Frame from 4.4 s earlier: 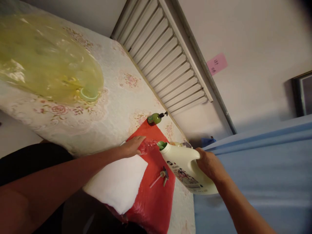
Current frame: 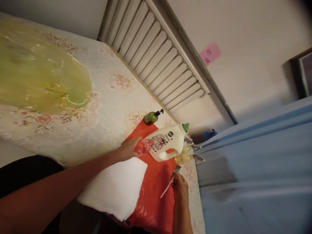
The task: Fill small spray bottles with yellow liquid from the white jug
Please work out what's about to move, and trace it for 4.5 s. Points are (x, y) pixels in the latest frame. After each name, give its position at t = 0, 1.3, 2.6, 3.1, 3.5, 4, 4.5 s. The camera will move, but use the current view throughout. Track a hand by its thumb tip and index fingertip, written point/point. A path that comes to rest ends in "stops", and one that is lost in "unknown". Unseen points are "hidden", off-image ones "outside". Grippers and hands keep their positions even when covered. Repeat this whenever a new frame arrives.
grey trigger spray head with tube: (176, 172) (159, 137) (158, 140) stops
right hand: (176, 170)/(174, 176) (154, 142)/(154, 139) (150, 142)/(153, 144) (149, 142)/(153, 144) (149, 142)/(153, 144) (148, 143)/(153, 142) (149, 143)/(151, 141)

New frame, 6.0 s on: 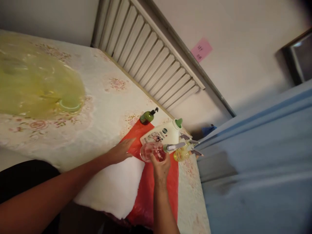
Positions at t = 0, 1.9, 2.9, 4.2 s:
clear pinkish spray bottle: (152, 152) hidden (174, 148) (174, 148)
grey trigger spray head with tube: (173, 148) hidden (186, 143) (186, 143)
left hand: (130, 152)/(136, 140) (130, 150)/(131, 150) stops

